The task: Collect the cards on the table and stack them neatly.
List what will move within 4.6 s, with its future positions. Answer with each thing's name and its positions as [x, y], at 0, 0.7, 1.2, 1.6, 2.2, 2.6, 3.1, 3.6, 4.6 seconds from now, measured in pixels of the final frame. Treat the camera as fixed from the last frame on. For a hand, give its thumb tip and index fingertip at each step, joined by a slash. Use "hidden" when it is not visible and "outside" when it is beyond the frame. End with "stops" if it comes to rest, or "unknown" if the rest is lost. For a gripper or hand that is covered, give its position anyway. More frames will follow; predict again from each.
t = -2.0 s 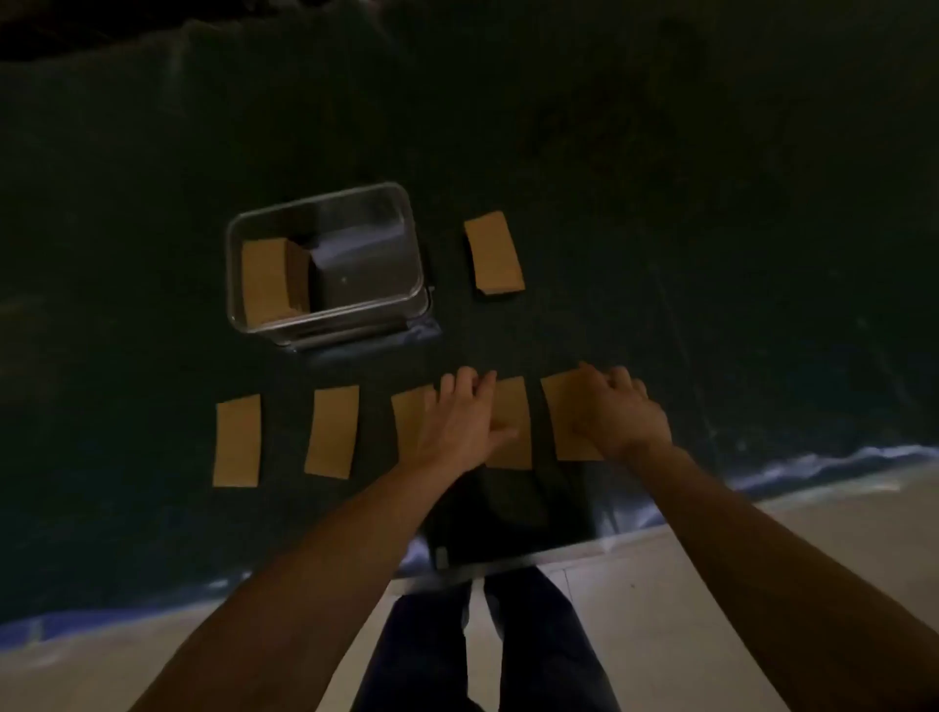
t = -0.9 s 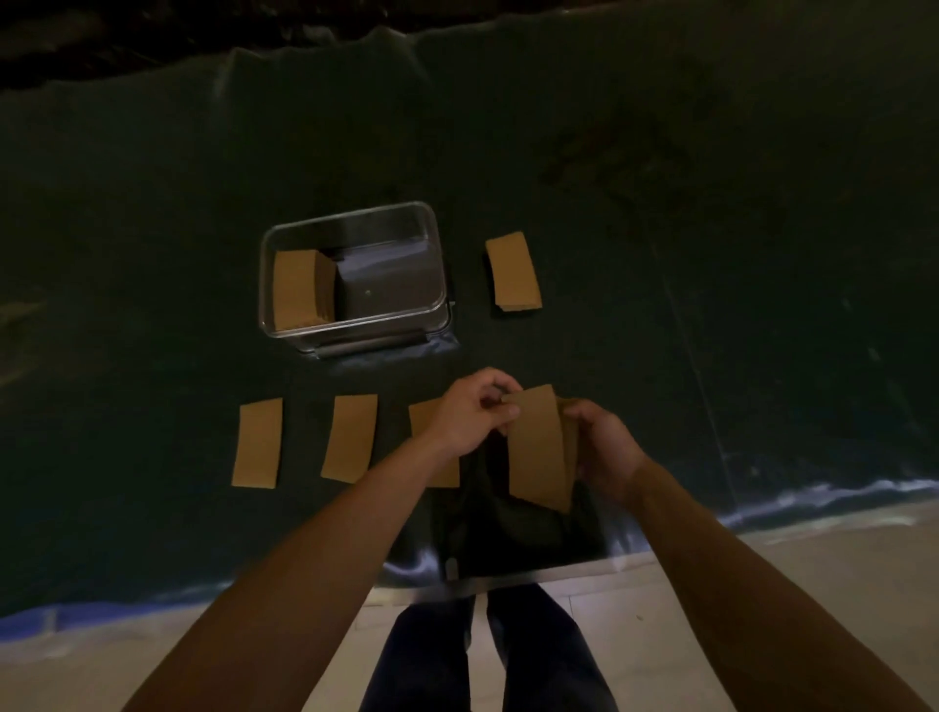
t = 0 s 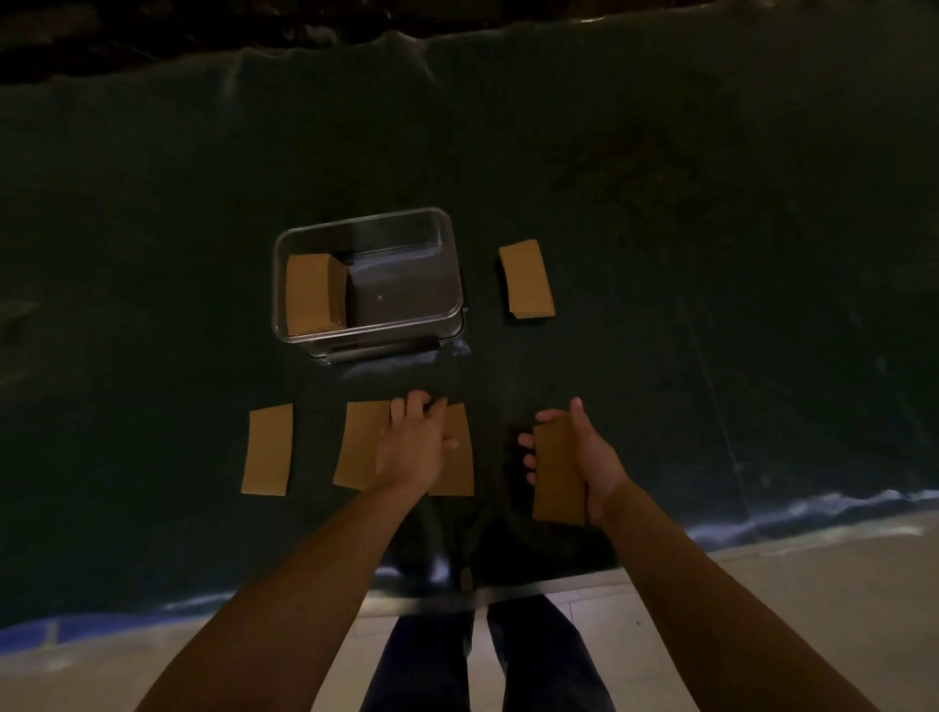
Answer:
brown cardboard card: [452, 449] [501, 460] [488, 456] [480, 466] hidden hidden hidden hidden hidden
brown cardboard card: [362, 445] [362, 445] [360, 454] [370, 457] [441, 456] [434, 462] [446, 467] hidden hidden
brown cardboard card: [268, 451] [268, 451] [268, 451] [268, 451] [268, 451] [270, 459] [276, 462] [434, 461] [434, 439]
left hand: [456, 439]/[443, 398] [493, 414]/[495, 405] [410, 415]/[414, 393] [357, 430]/[363, 410] [411, 414]/[415, 410] [306, 421]/[306, 391] [273, 428]/[275, 420] [406, 412]/[413, 408] [421, 510]/[440, 362]
right hand: [570, 400]/[536, 422] [525, 388]/[488, 405] [498, 378]/[465, 407] [490, 387]/[456, 415] [441, 384]/[407, 399] [429, 382]/[403, 413] [441, 387]/[417, 415] [436, 384]/[403, 402] [453, 359]/[409, 397]

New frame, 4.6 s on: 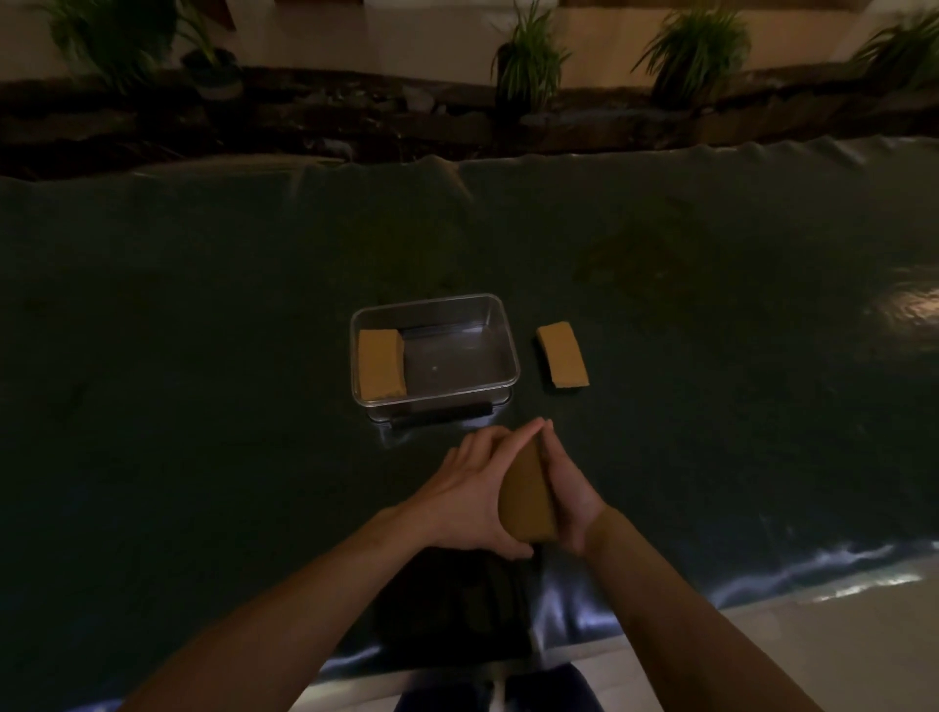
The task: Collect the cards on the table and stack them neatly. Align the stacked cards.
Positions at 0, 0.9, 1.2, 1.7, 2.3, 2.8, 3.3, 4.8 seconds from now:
brown cardboard card: [528, 489] [594, 421] [640, 378] [626, 351] hidden hidden hidden hidden
stack of brown cardboard cards: [563, 355] [563, 355] [563, 355] [558, 356] [557, 373] [551, 378] [545, 382] [415, 494]
left hand: [530, 552]/[545, 418] [595, 471]/[628, 363] [640, 426]/[669, 327] [607, 340]/[586, 331] [574, 344]/[570, 338] [560, 347]/[551, 348] [555, 352]/[537, 349] [406, 525]/[398, 472]
right hand: [543, 417]/[496, 452] [599, 395]/[586, 403] [646, 367]/[634, 368] [635, 345]/[633, 340] [591, 343]/[586, 341] [580, 345]/[582, 339] [573, 350]/[585, 341] [438, 517]/[424, 480]

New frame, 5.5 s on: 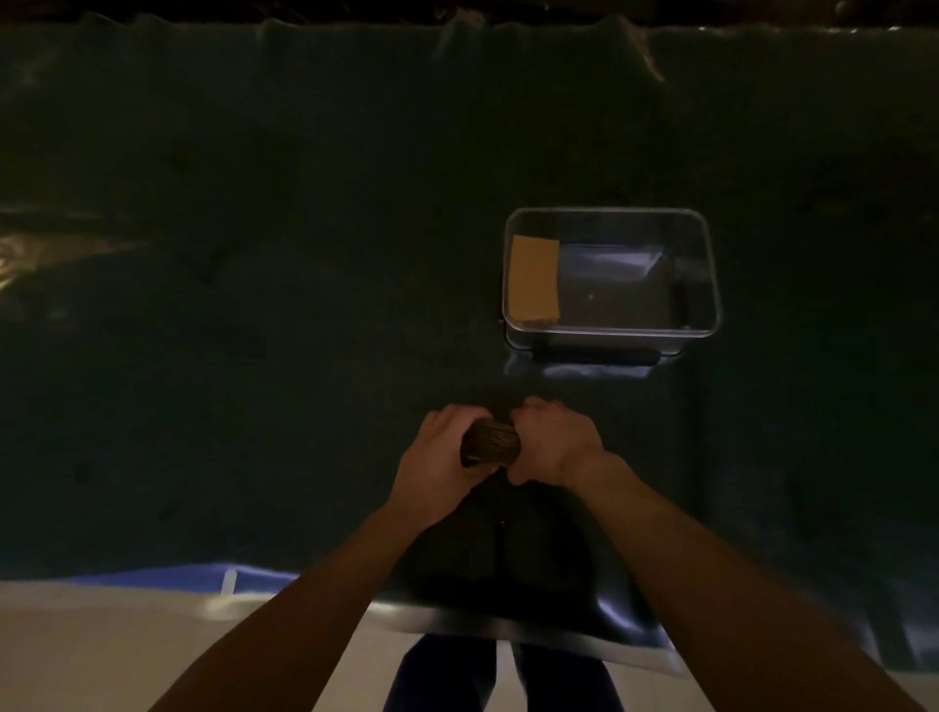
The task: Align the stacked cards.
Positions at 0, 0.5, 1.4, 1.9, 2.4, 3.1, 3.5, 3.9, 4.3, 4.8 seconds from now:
stack of brown cardboard cards: [493, 442] [497, 444] [505, 447] [510, 451] [510, 454] [532, 459] [532, 456] [524, 456] [529, 457] [521, 459]
left hand: [494, 470]/[490, 417] [490, 468]/[485, 424] [419, 424]/[418, 403] [476, 439]/[460, 409] [501, 489]/[478, 415] [507, 470]/[502, 430] [505, 471]/[500, 432] [501, 469]/[496, 432] [500, 471]/[495, 432] [492, 475]/[492, 436]
right hand: [508, 472]/[510, 430] [506, 467]/[524, 424] [507, 468]/[530, 425] [509, 473]/[533, 430] [513, 475]/[535, 432] [623, 463]/[700, 421] [587, 487]/[637, 433] [555, 499]/[595, 432] [539, 511]/[570, 433] [535, 480]/[546, 442]

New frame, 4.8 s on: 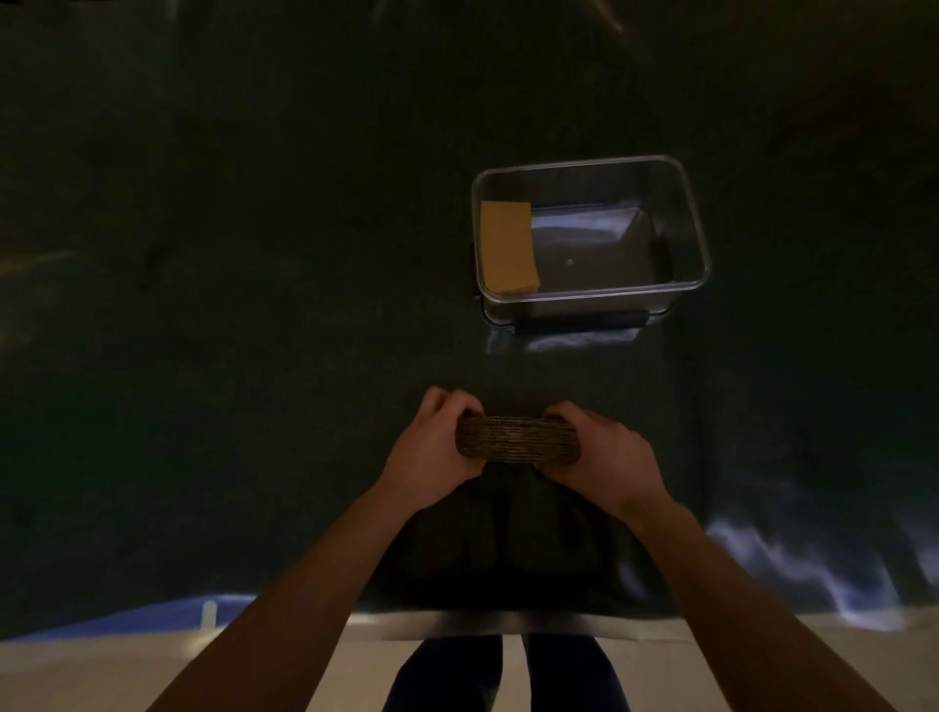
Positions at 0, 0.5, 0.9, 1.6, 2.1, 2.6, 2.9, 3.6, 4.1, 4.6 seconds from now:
stack of brown cardboard cards: [516, 439] [515, 436] [511, 437] [508, 441] [506, 438] [506, 432] [509, 413] [492, 425] [457, 431] [457, 424]
left hand: [488, 460]/[484, 419] [482, 461]/[476, 412] [476, 466]/[470, 416] [468, 472]/[463, 421] [468, 465]/[461, 414] [479, 455]/[468, 416] [479, 452]/[467, 396] [488, 463]/[487, 406] [466, 485]/[467, 399] [506, 481]/[468, 386]
right hand: [534, 460]/[541, 418] [537, 457]/[548, 407] [541, 460]/[552, 412] [532, 459]/[543, 409] [529, 459]/[539, 410] [528, 452]/[544, 414] [516, 459]/[532, 414] [478, 455]/[487, 397] [440, 464]/[453, 407] [433, 444]/[455, 399]

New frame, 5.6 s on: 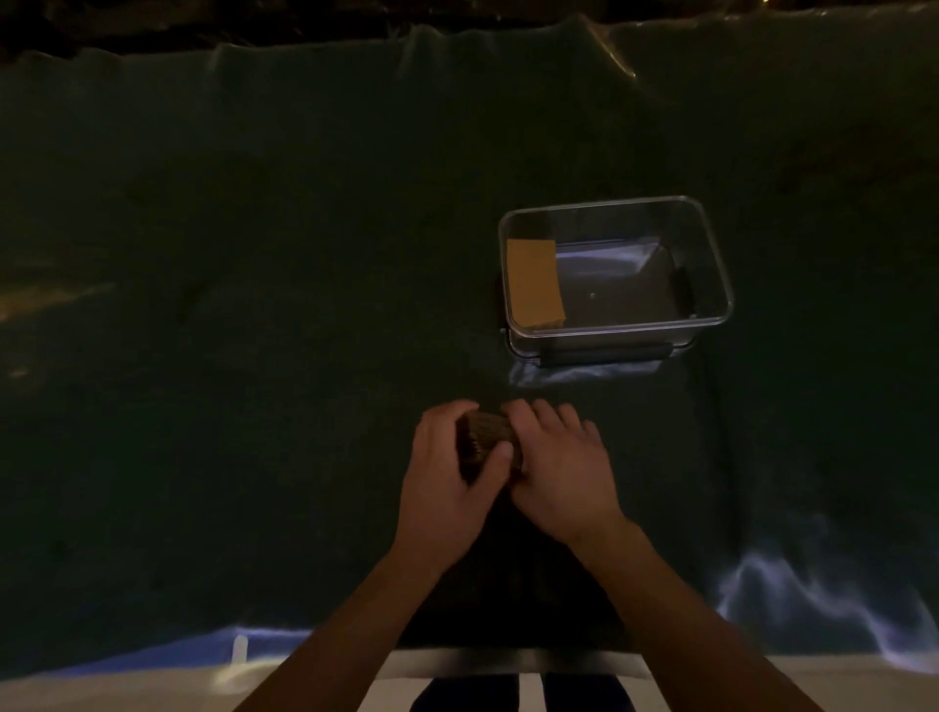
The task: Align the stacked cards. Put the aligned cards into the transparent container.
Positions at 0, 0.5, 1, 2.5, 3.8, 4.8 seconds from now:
stack of brown cardboard cards: [490, 442] [478, 458] [488, 458] [748, 233] [664, 278] [665, 284]
left hand: [504, 447]/[481, 408] [430, 437]/[414, 402] [443, 450]/[444, 420] [741, 228]/[717, 216] [660, 267]/[638, 266] [660, 277]/[647, 280]
right hand: [501, 462]/[501, 418] [503, 482]/[496, 429] [501, 483]/[499, 431] [776, 203]/[746, 217] [708, 253]/[701, 248] [710, 250]/[704, 244]

